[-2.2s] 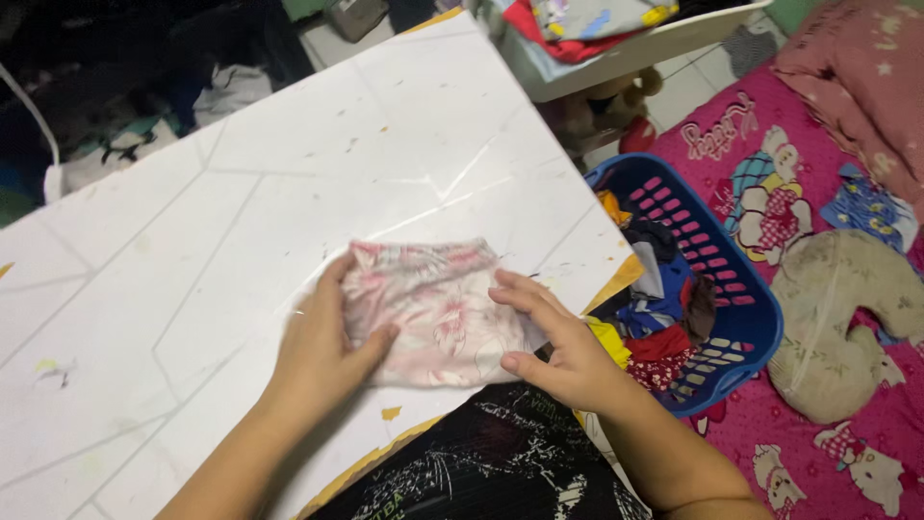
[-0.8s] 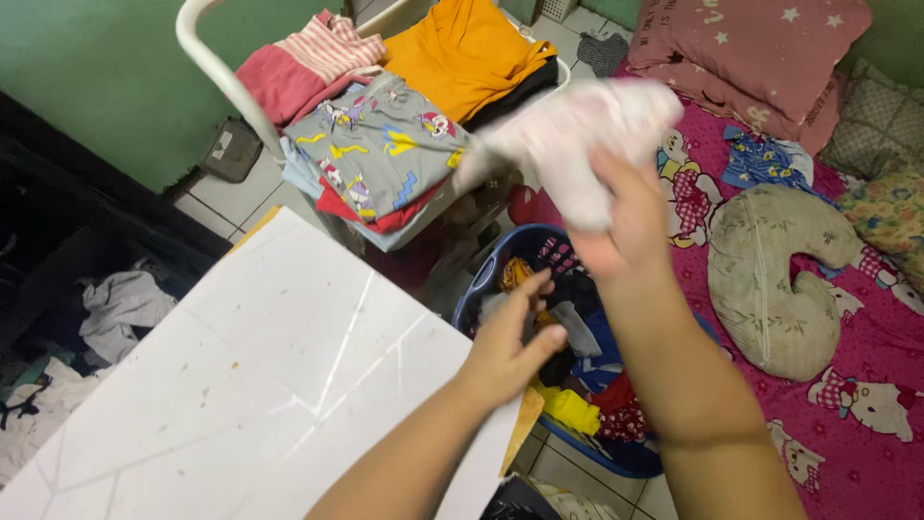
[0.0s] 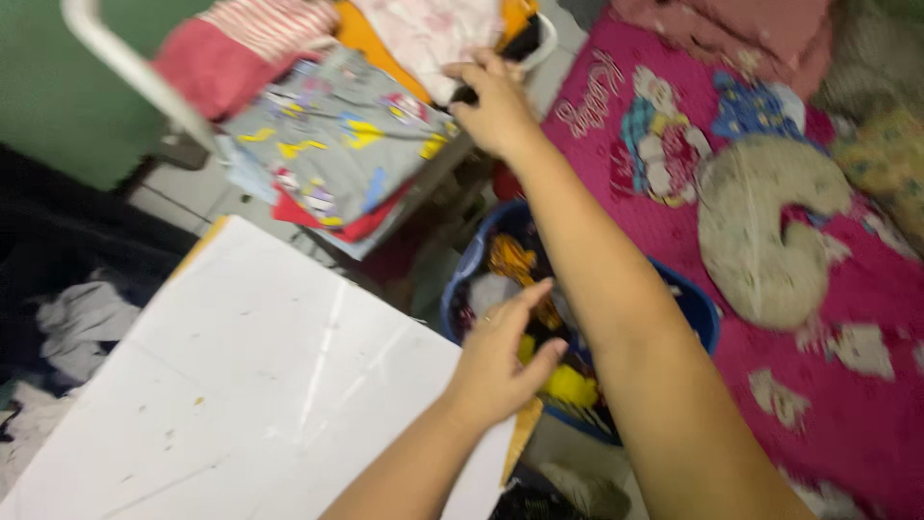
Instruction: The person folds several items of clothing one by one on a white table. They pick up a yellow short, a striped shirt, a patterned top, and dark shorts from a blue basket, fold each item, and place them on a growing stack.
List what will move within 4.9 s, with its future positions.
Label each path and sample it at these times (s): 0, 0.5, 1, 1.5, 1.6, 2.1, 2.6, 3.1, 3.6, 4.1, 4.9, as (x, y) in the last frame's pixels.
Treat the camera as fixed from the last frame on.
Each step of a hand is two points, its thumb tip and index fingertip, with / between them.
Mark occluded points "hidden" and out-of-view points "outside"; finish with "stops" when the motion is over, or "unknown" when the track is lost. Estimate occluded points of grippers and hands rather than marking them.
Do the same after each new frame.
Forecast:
yellow shorts: (567, 383) (567, 383) (567, 383) (526, 347) (528, 343) (586, 340) outside outside outside outside outside
left hand: (558, 346)/(545, 282) (564, 357)/(567, 321) (566, 351)/(572, 327) (553, 344)/(557, 324) (554, 344)/(558, 325) (559, 348)/(537, 293) outside outside outside outside outside
right hand: (459, 96)/(452, 58) (588, 317)/(587, 296) (547, 326)/(560, 298) (534, 372)/(535, 339) (532, 363)/(530, 343) (585, 364)/(579, 327) outside outside outside outside outside

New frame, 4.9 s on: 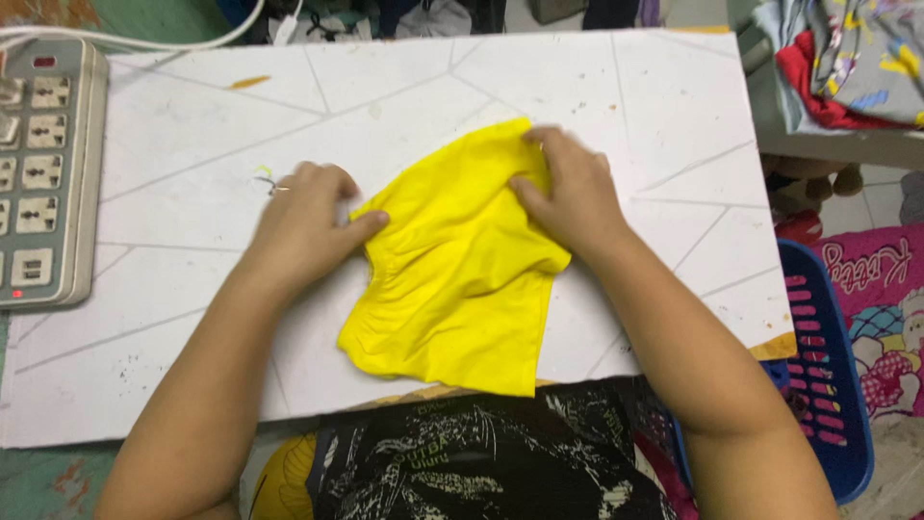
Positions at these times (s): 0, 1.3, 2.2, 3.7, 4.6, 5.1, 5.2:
yellow shorts: (459, 260) (356, 237) (219, 266) (135, 266) (271, 228) (453, 201) (458, 203)
left hand: (378, 221)/(351, 198) (382, 193)/(368, 164) (369, 210)/(347, 157) (386, 209)/(381, 194) (385, 213)/(384, 197) (374, 205)/(369, 187) (374, 206)/(370, 187)
right hand: (517, 178)/(529, 132) (572, 166)/(558, 145) (429, 229)/(409, 226) (414, 319)/(407, 306) (396, 339)/(401, 321) (463, 313)/(441, 299) (517, 258)/(490, 236)

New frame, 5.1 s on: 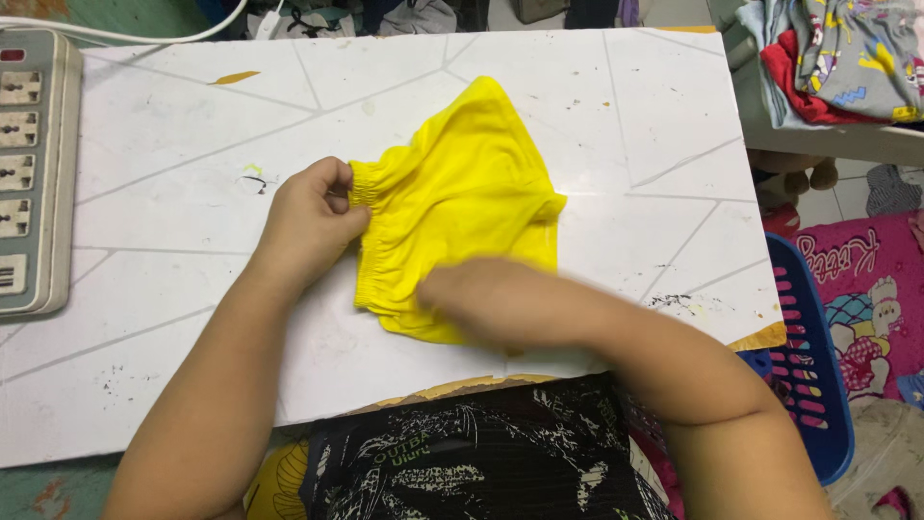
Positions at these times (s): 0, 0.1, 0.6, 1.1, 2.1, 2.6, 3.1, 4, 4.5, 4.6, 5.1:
yellow shorts: (459, 214) (457, 218) (457, 212) (458, 221) (449, 221) (452, 224) (478, 287) (475, 289) (463, 292) (461, 292) (532, 302)
left hand: (363, 215)/(358, 197) (363, 216)/(359, 198) (364, 213)/(360, 190) (361, 215)/(346, 183) (342, 175)/(325, 149) (365, 224)/(341, 139) (368, 232)/(379, 231) (435, 334)/(435, 210) (391, 297)/(370, 245) (391, 290)/(369, 248) (499, 337)/(504, 249)
right hand: (457, 321)/(434, 307) (508, 265)/(482, 244) (543, 284)/(540, 264) (554, 334)/(558, 297) (513, 88)/(521, 83) (494, 132)/(523, 52) (550, 341)/(526, 317) (494, 334)/(507, 254) (491, 343)/(503, 257) (490, 344)/(505, 256) (607, 285)/(614, 228)

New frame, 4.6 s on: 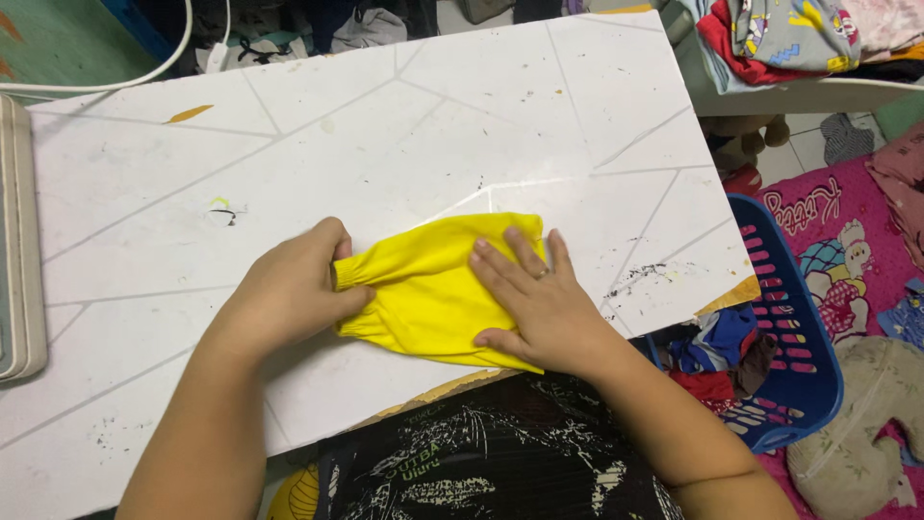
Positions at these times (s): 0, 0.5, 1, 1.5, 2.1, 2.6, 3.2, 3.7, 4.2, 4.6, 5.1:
yellow shorts: (437, 289) (498, 288) (493, 285) (495, 311) (656, 281) (802, 165) (833, 6) (819, 34) stops
blue, red and gray striped shorts: (710, 350) (710, 350) (710, 350) (710, 350) (710, 350) (710, 350) (710, 350) (710, 350) (710, 350) (710, 350) (743, 344)
left hand: (369, 298)/(343, 260) (476, 328)/(471, 240) (498, 371)/(504, 287) (476, 330)/(475, 254) (649, 269)/(632, 203) (767, 183)/(747, 128) (751, 217)/(751, 154) (772, 257)/(796, 224) (774, 305)/(814, 283) (769, 342)/(811, 312) (762, 339)/(802, 313)
right hand: (476, 336)/(478, 248) (578, 260)/(578, 204) (594, 285)/(590, 252) (522, 363)/(521, 315) (728, 297)/(706, 224) (848, 180)/(889, 141) (895, 4)/outside (746, 44)/outside (809, 282)/(804, 255) (680, 335)/(683, 330) (705, 348)/(745, 368)

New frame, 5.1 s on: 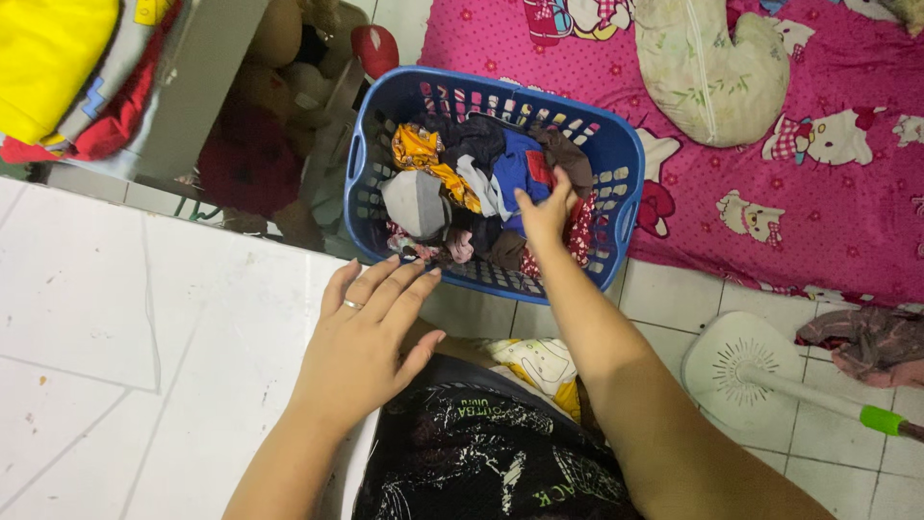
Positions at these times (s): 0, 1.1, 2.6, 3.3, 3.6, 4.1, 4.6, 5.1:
blue, red and gray striped shorts: (523, 176) (358, 488) outside outside outside outside outside outside
left hand: (438, 335)/(432, 272) (375, 492)/(271, 382) outside outside outside outside outside outside
right hand: (519, 190)/(558, 166) (414, 474)/(388, 375) outside outside outside (79, 499)/(64, 513) (115, 494)/(49, 477) outside

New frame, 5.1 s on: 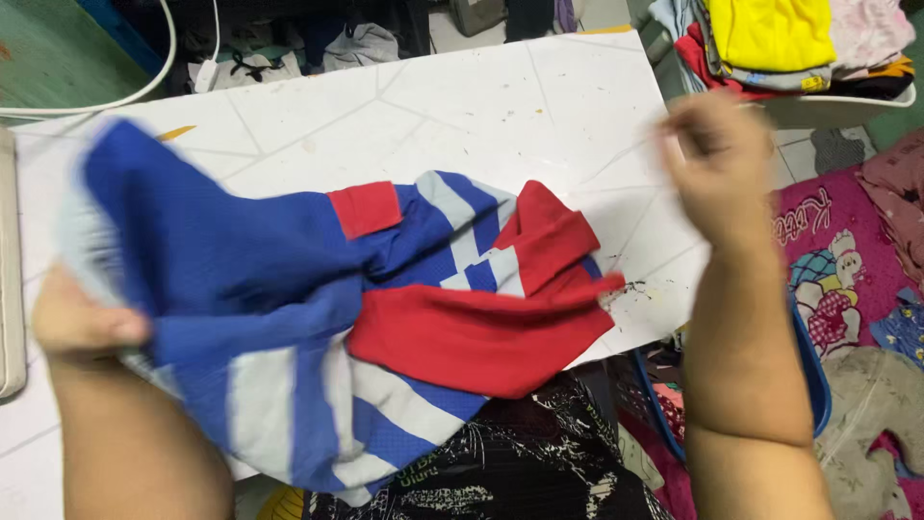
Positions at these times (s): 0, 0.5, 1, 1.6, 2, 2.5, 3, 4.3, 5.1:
blue, red and gray striped shorts: (339, 311) (343, 273) (423, 247) (398, 226) (407, 221) (412, 222) (400, 228) (398, 233) (402, 237)
left hand: (143, 310)/(142, 169) (98, 274)/(71, 175) (135, 147)/(136, 126) (317, 446)/(302, 378) (220, 343)/(205, 335) (315, 374)/(289, 352) (161, 362)/(121, 346) (225, 412)/(221, 364) (220, 444)/(173, 365)
right hand: (651, 125)/(663, 119) (725, 129)/(730, 120) (656, 57)/(666, 54) (606, 308)/(605, 300) (685, 200)/(713, 184) (597, 354)/(606, 339) (669, 198)/(693, 183) (650, 237)/(662, 233) (660, 284)/(666, 228)

